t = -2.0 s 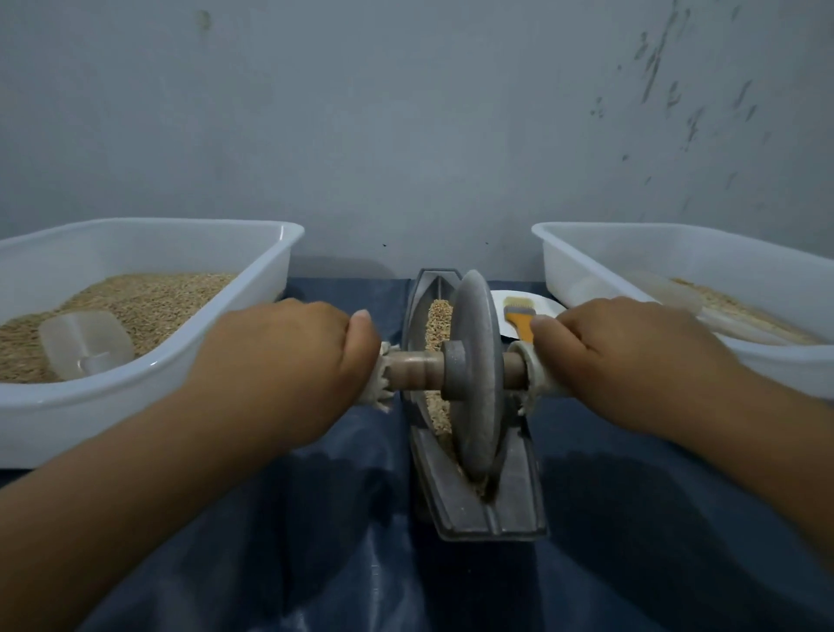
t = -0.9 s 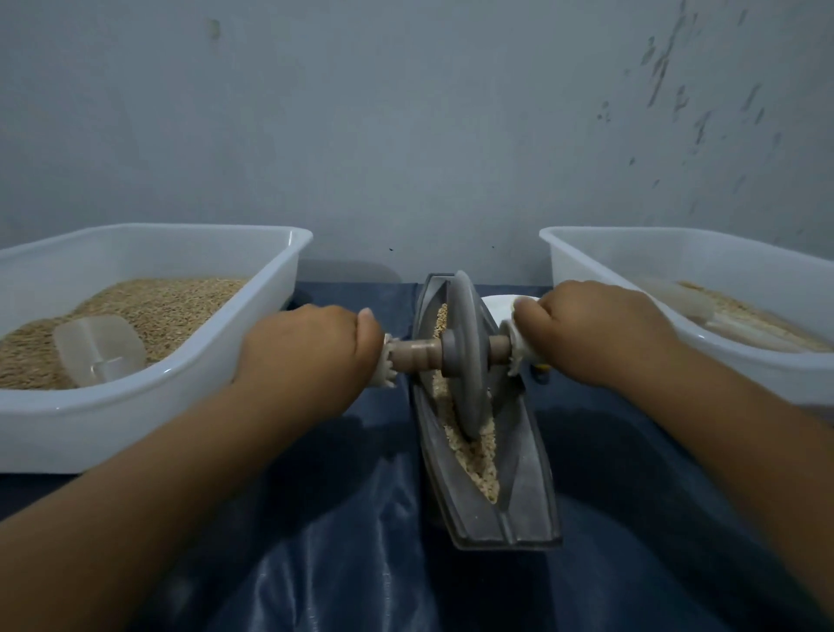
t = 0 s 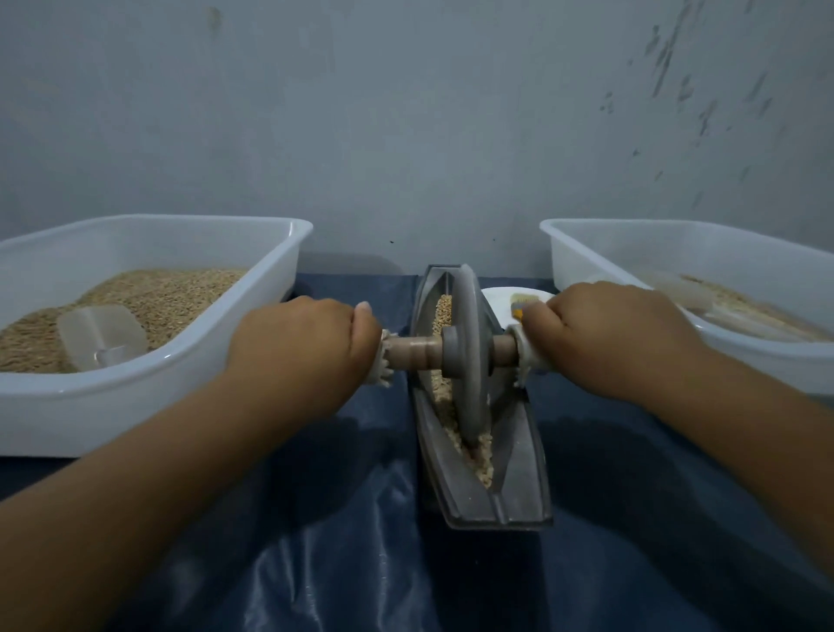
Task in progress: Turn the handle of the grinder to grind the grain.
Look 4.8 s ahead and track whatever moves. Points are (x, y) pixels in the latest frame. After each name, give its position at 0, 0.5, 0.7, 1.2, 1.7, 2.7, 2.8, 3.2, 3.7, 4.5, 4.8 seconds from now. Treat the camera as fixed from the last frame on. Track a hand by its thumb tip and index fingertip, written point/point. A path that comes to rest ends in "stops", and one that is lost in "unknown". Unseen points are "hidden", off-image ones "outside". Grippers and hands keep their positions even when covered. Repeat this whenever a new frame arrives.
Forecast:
metal grinding wheel with wooden axle handles: (469, 352) (454, 313) (463, 356) (464, 308) (470, 358) (477, 363) (476, 353) (458, 299) (473, 350) (481, 366) (455, 315)
left hand: (332, 365)/(351, 301) (358, 314)/(365, 275) (333, 378)/(347, 316) (368, 289)/(377, 255) (353, 368)/(373, 305) (343, 375)/(363, 314) (350, 355)/(367, 304) (365, 297)/(374, 255) (360, 345)/(377, 299) (315, 398)/(351, 324) (363, 307)/(367, 271)
right hand: (531, 302)/(573, 337) (510, 267)/(539, 305) (529, 302)/(570, 334) (523, 274)/(537, 313) (534, 311)/(576, 348) (530, 306)/(570, 354) (525, 300)/(562, 345) (511, 260)/(534, 300) (529, 299)/(558, 346) (538, 311)/(574, 361) (512, 263)/(538, 305)

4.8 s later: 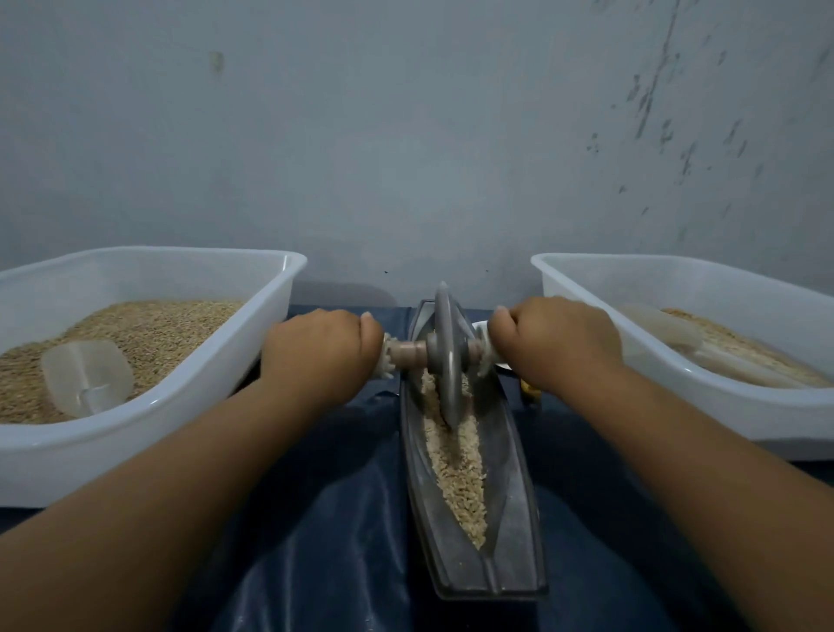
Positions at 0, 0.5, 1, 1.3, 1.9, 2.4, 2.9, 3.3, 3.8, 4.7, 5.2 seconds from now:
metal grinding wheel with wooden axle handles: (447, 353) (463, 396) (447, 346) (454, 369) (457, 349) (473, 410) (441, 350) (469, 408) (452, 353) (457, 361) (468, 405)
left hand: (355, 344)/(360, 308) (346, 396)/(364, 340) (352, 341)/(360, 304) (350, 368)/(363, 323) (359, 335)/(375, 289) (314, 418)/(340, 364) (349, 350)/(357, 308) (346, 403)/(370, 342) (353, 344)/(364, 309) (363, 340)/(369, 317) (384, 347)/(350, 382)
right hand: (503, 302)/(530, 345) (521, 348)/(554, 383) (503, 298)/(528, 343) (513, 322)/(540, 365) (516, 308)/(533, 354) (544, 356)/(580, 388) (493, 295)/(523, 339) (531, 348)/(566, 401) (510, 315)/(528, 353) (512, 315)/(524, 365) (526, 359)/(555, 388)

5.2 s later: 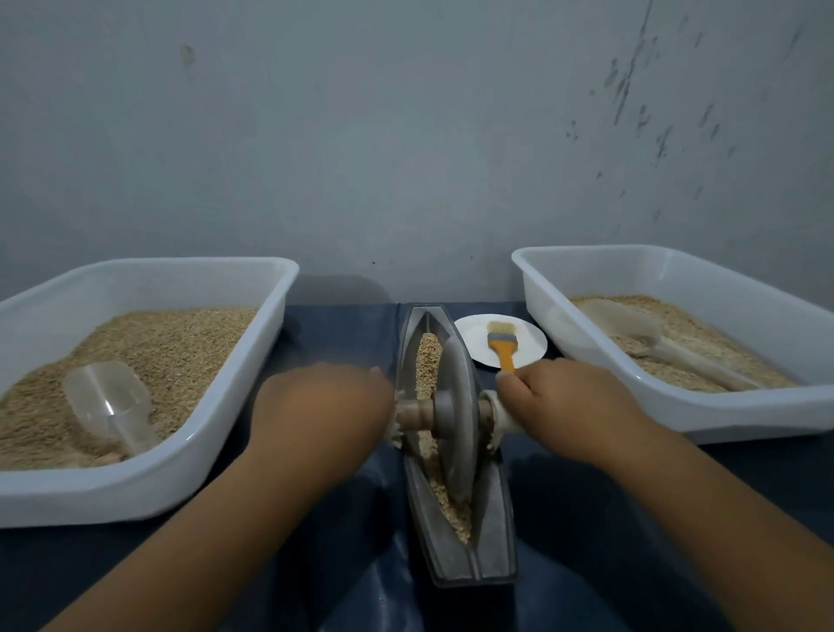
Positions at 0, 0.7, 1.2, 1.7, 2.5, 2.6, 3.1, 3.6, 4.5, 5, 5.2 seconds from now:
metal grinding wheel with wooden axle handles: (455, 414) (454, 398) (429, 358) (456, 422) (456, 409) (462, 423) (441, 338) (456, 420) (450, 401) (441, 361) (440, 367)
left hand: (380, 371)/(351, 399) (375, 363)/(365, 374) (348, 355)/(347, 347) (369, 379)/(342, 425) (382, 367)/(353, 406) (384, 380)/(358, 419) (375, 302)/(362, 323) (385, 372)/(355, 418) (372, 356)/(360, 393) (370, 334)/(365, 339) (355, 363)/(355, 347)
right hand: (505, 370)/(529, 394) (498, 361)/(520, 402) (470, 309)/(497, 346) (508, 377)/(539, 427) (500, 367)/(525, 414) (508, 380)/(542, 429) (478, 301)/(494, 342) (498, 374)/(528, 424) (491, 357)/(512, 403) (487, 317)/(500, 348) (482, 323)/(499, 361)

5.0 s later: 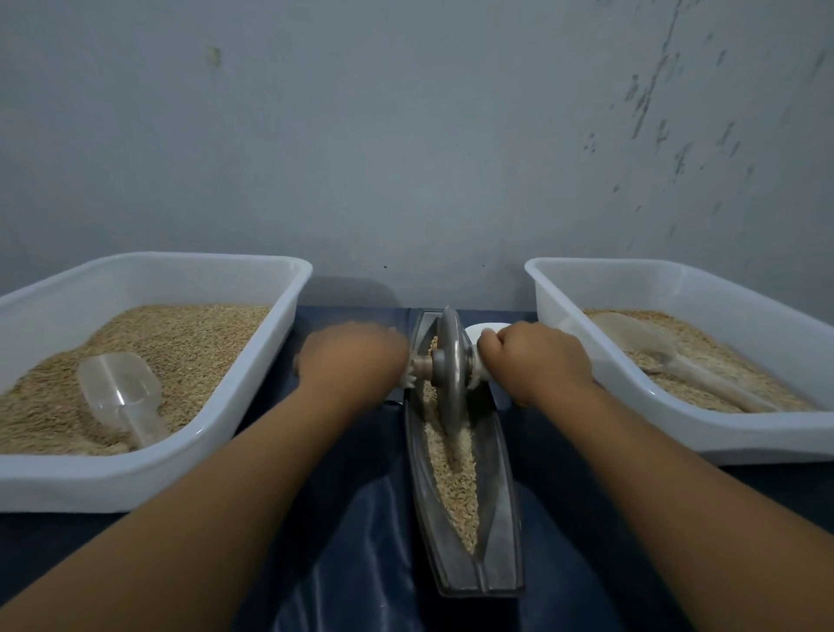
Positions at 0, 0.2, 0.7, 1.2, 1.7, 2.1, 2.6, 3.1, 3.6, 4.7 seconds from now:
metal grinding wheel with wooden axle handles: (451, 367) (450, 374) (461, 424) (456, 379) (466, 414) (449, 368) (459, 422) (459, 385) (453, 387) (446, 352)
left hand: (381, 337)/(376, 342) (365, 365)/(366, 350) (391, 380)/(362, 419) (400, 330)/(377, 370) (401, 359)/(371, 407) (381, 344)/(378, 347) (397, 373)/(363, 407) (404, 337)/(381, 374) (394, 340)/(371, 378) (370, 343)/(375, 336)
right hand: (499, 325)/(511, 357) (494, 332)/(509, 371) (506, 371)/(531, 424) (499, 344)/(507, 386) (511, 375)/(524, 416) (488, 331)/(502, 371) (502, 372)/(523, 411) (503, 351)/(514, 393) (493, 342)/(506, 384) (480, 315)/(496, 354)

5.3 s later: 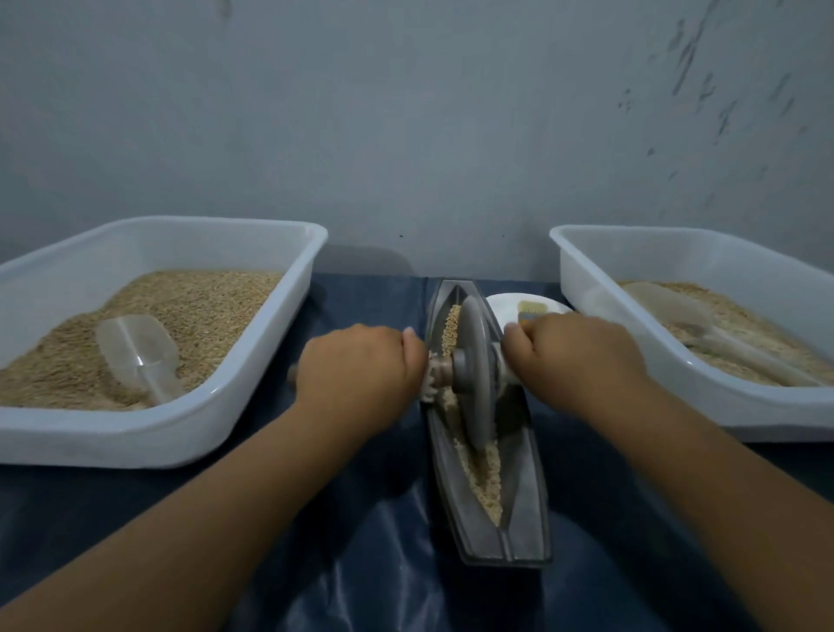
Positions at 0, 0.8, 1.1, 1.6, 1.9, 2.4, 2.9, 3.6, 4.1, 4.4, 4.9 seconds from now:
metal grinding wheel with wooden axle handles: (473, 371) (478, 390) (476, 327) (481, 402) (471, 338) (488, 400) (471, 327) (474, 352) (484, 389) (478, 388) (470, 334)
left hand: (410, 327)/(381, 363) (410, 341)/(381, 391) (408, 292)/(406, 299) (406, 356)/(373, 408) (408, 295)/(388, 334) (409, 349)/(374, 401) (405, 289)/(405, 291) (411, 306)/(390, 346) (419, 337)/(392, 377) (412, 337)/(381, 371) (401, 300)/(399, 313)
right hand: (511, 320)/(539, 360) (526, 341)/(550, 386) (514, 290)/(525, 335) (531, 350)/(564, 402) (508, 295)/(523, 338) (538, 356)/(563, 405) (508, 288)/(519, 330) (512, 307)/(523, 351) (523, 348)/(553, 387) (516, 331)/(550, 382) (511, 294)/(526, 333)

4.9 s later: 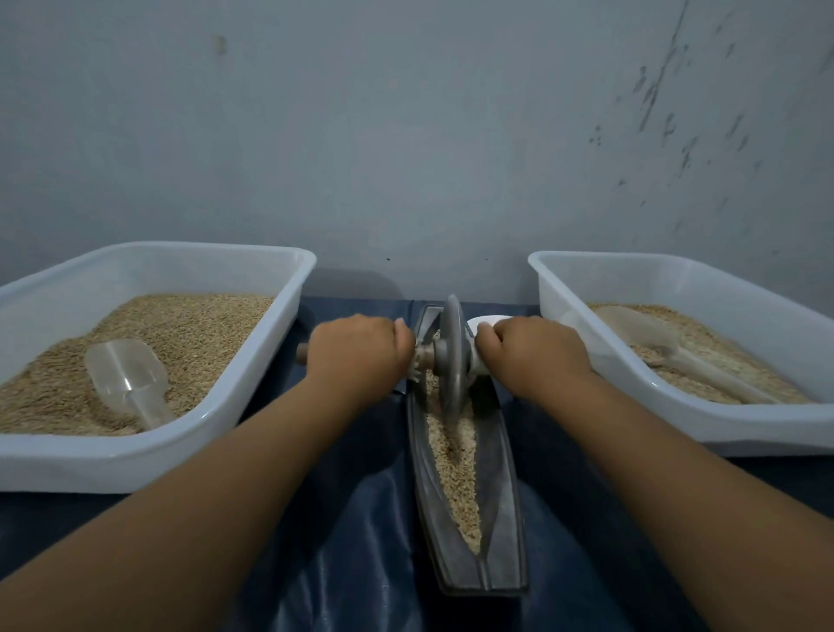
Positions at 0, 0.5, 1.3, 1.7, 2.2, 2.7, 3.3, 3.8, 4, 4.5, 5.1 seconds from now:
metal grinding wheel with wooden axle handles: (452, 357) (464, 411) (471, 437) (455, 337) (468, 434) (450, 334) (457, 407) (449, 361) (465, 412) (451, 350) (469, 427)
left hand: (386, 324)/(385, 337) (398, 356)/(368, 402) (392, 383)/(359, 432) (400, 296)/(383, 330) (392, 385)/(359, 435) (388, 303)/(377, 306) (387, 361)/(361, 395) (386, 324)/(371, 349) (374, 372)/(374, 384) (375, 327)/(375, 314) (395, 381)/(354, 411)
right hand: (490, 319)/(504, 356) (503, 359)/(528, 407) (509, 383)/(563, 440) (489, 301)/(501, 341) (511, 379)/(557, 433) (490, 298)/(506, 338) (507, 358)/(535, 405) (488, 322)/(512, 357) (512, 371)/(546, 416) (495, 310)/(505, 352) (522, 376)/(553, 423)

